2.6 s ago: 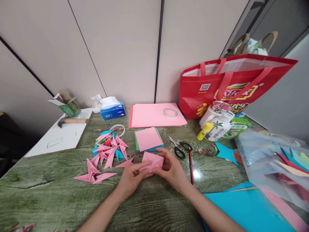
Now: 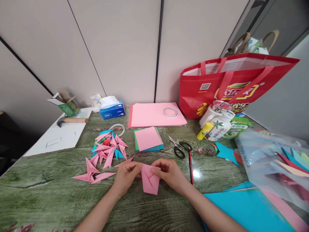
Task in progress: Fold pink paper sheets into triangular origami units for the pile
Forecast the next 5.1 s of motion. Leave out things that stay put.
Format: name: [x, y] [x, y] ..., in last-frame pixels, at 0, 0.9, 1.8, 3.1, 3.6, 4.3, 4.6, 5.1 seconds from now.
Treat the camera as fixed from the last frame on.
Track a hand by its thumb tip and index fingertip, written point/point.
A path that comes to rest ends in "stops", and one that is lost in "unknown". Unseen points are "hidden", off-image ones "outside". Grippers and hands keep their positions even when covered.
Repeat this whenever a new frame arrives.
folded pink paper: [150, 179] [147, 168] [148, 178] [148, 178] [152, 176] stops
left hand: [145, 166]/[147, 171] [149, 168]/[149, 154] [153, 175]/[145, 150] [155, 176]/[153, 157] [153, 172]/[155, 161] [155, 175]/[153, 159] [153, 172]/[153, 158] [157, 179]/[154, 160]
right hand: [151, 170]/[151, 171] [153, 168]/[150, 163] [153, 163]/[150, 163] [154, 162]/[155, 171] [153, 165]/[155, 168] [153, 172]/[152, 167] [152, 172]/[152, 167] [153, 168]/[154, 162]

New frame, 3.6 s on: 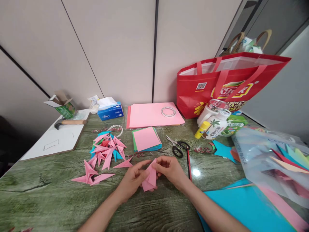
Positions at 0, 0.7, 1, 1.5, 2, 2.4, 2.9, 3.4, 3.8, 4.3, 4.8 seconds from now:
folded pink paper: [150, 177] [149, 175] [149, 176] [149, 177] [153, 179] [153, 182] [154, 184] [151, 175] [150, 174] [146, 171] [153, 183]
left hand: [151, 172]/[153, 161] [153, 175]/[151, 159] [151, 172]/[151, 159] [155, 179]/[152, 160] [158, 182]/[154, 161] [159, 182]/[156, 163] [163, 183]/[160, 181] [158, 177]/[155, 164] [155, 174]/[153, 166] [150, 171]/[151, 170] [160, 184]/[159, 185]
right hand: [151, 165]/[153, 168] [151, 172]/[150, 167] [150, 172]/[150, 167] [151, 168]/[153, 162] [154, 159]/[156, 167] [156, 162]/[154, 165] [153, 166]/[150, 166] [153, 165]/[153, 173] [153, 164]/[152, 172] [151, 167]/[153, 175] [153, 164]/[154, 173]

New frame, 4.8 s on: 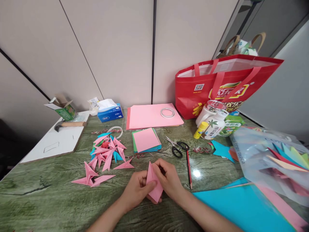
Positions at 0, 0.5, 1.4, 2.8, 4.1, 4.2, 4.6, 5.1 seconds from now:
folded pink paper: [154, 184] [157, 189] [149, 171] [148, 174] [149, 173] [149, 173] [147, 161] [147, 163]
left hand: [160, 185]/[159, 185] [163, 189]/[161, 191] [150, 170]/[147, 169] [149, 169]/[147, 173] [146, 171]/[149, 168] [145, 171]/[149, 169] [145, 173]/[147, 169] [147, 170]/[142, 163]
right hand: [153, 164]/[154, 173] [153, 162]/[156, 174] [153, 168]/[150, 164] [150, 170]/[155, 165] [152, 168]/[150, 169] [152, 168]/[151, 170] [153, 168]/[152, 167] [150, 172]/[151, 170]

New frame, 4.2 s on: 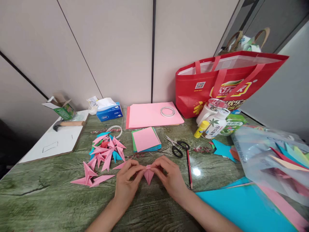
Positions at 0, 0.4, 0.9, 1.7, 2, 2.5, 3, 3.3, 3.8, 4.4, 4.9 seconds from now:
folded pink paper: [149, 173] [147, 161] [146, 163] [149, 164] [147, 163] [145, 163] [146, 163] [147, 163] [149, 165] [146, 163] [143, 169]
left hand: [145, 171]/[148, 170] [145, 173]/[146, 169] [147, 170]/[142, 163] [149, 173]/[148, 170] [148, 171]/[149, 170] [147, 171]/[145, 168] [149, 172]/[146, 167] [144, 165]/[144, 160] [151, 172]/[151, 174] [148, 168]/[149, 171] [149, 170]/[148, 169]
right hand: [152, 168]/[150, 170] [153, 168]/[152, 167] [150, 172]/[151, 170] [150, 171]/[155, 165] [150, 171]/[153, 162] [150, 172]/[153, 166] [150, 171]/[150, 169] [151, 167]/[152, 168] [149, 170]/[149, 172] [149, 168]/[150, 166] [150, 169]/[151, 170]

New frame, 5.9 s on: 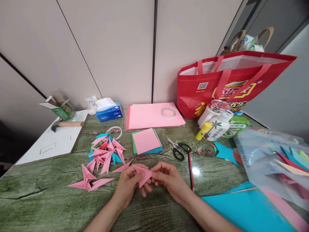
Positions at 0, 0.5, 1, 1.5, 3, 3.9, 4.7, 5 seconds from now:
folded pink paper: [144, 175] [144, 180] [147, 175] [150, 179] [149, 172] [151, 176] [152, 169] [154, 167]
left hand: [147, 172]/[148, 169] [146, 176]/[147, 177] [150, 174]/[147, 175] [151, 176]/[147, 185] [152, 175]/[148, 181] [152, 174]/[148, 182] [150, 172]/[151, 180] [153, 176]/[154, 173]
right hand: [152, 174]/[153, 174] [153, 169]/[150, 178] [150, 172]/[154, 179] [150, 170]/[152, 181] [148, 177]/[148, 176] [148, 173]/[150, 178] [152, 169]/[153, 173] [152, 167]/[155, 172]

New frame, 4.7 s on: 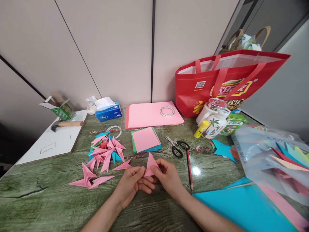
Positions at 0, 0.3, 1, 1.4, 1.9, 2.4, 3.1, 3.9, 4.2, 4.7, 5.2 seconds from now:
folded pink paper: [151, 166] [153, 164] [151, 167] [151, 170] [148, 174] [146, 174] [149, 170] [155, 169] [154, 167] [154, 172] [153, 177]
left hand: [149, 169]/[150, 177] [151, 173]/[153, 170] [149, 171]/[147, 179] [150, 172]/[147, 178] [149, 171]/[148, 179] [147, 170]/[146, 177] [148, 171]/[150, 173] [148, 172]/[148, 170] [148, 172]/[146, 165] [149, 176]/[149, 171] [148, 174]/[146, 173]
right hand: [151, 166]/[152, 170] [151, 164]/[154, 170] [150, 168]/[152, 171] [149, 168]/[151, 173] [147, 172]/[150, 173] [148, 174]/[148, 174] [151, 169]/[151, 168] [149, 171]/[149, 170] [152, 168]/[150, 167] [150, 174]/[148, 172] [151, 178]/[148, 176]

